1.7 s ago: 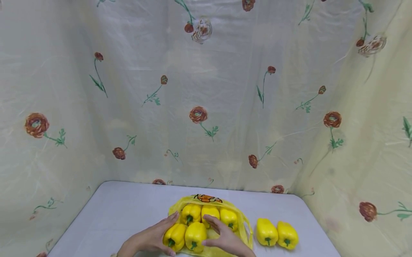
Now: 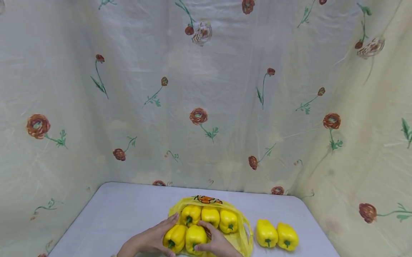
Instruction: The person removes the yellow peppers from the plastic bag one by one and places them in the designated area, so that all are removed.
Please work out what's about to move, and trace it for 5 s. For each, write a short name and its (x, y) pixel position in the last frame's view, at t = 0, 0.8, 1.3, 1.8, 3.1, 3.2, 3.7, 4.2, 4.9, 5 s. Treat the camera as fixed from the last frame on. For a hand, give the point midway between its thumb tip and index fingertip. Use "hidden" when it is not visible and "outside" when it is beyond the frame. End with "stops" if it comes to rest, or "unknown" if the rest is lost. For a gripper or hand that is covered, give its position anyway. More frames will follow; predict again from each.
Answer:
yellow bell pepper: (196, 239) (196, 240) (196, 239) (198, 238) (203, 237) (204, 237) (209, 237) (219, 237) (242, 236) (244, 236)
right hand: (201, 226) (201, 227) (202, 227) (203, 226) (207, 225) (207, 226) (212, 225) (221, 224) (243, 222) (245, 222)

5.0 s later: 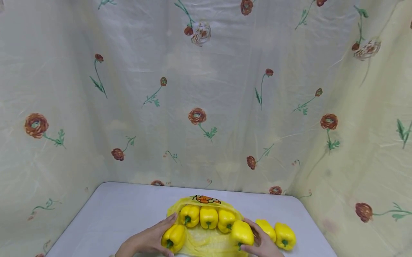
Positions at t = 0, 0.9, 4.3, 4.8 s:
yellow bell pepper: (242, 236) (261, 242) hidden hidden
right hand: (243, 222) (263, 229) unknown

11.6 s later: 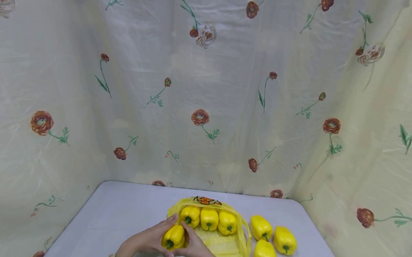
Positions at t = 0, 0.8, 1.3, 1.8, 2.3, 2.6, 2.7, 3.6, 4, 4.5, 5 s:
yellow bell pepper: (174, 238) (174, 239) (175, 239) (176, 239) (179, 240) (181, 241) (182, 241) (189, 236) (194, 232) (203, 224) (206, 225)
right hand: (183, 229) (183, 229) (184, 229) (186, 231) (188, 231) (190, 231) (190, 231) (198, 226) (202, 221) (210, 216) (213, 216)

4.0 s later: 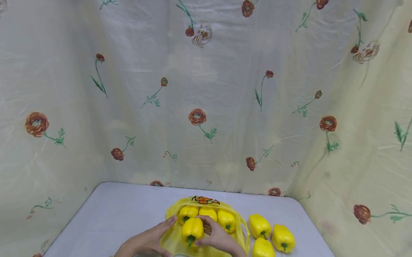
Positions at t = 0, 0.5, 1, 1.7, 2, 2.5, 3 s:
yellow bell pepper: (192, 231) (202, 224) (205, 225) (226, 236) (237, 238) (255, 239) (271, 241)
right hand: (201, 221) (208, 215) (211, 215) (230, 223) (242, 225) (258, 227) (273, 231)

